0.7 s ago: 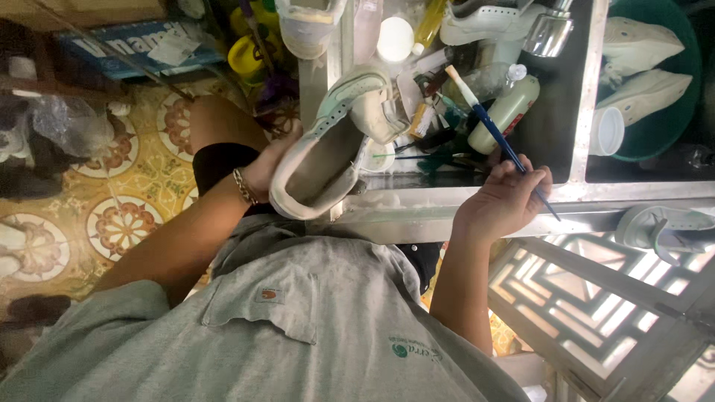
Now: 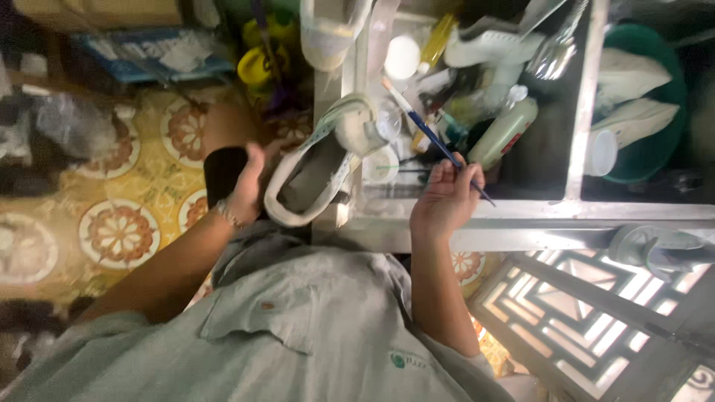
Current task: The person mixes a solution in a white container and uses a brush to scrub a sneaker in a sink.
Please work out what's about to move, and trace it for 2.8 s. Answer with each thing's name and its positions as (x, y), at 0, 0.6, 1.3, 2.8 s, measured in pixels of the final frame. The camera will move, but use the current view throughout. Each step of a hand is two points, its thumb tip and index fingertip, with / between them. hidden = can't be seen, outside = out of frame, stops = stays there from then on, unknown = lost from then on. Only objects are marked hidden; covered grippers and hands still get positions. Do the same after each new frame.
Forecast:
blue-handled paintbrush: (436, 140) outside (624, 5) (428, 160)
left hand: (266, 146)/(309, 147) (309, 173)/(300, 127) (344, 138)/(329, 120) (344, 113)/(347, 93)
right hand: (477, 165)/(473, 164) outside outside (468, 189)/(473, 196)

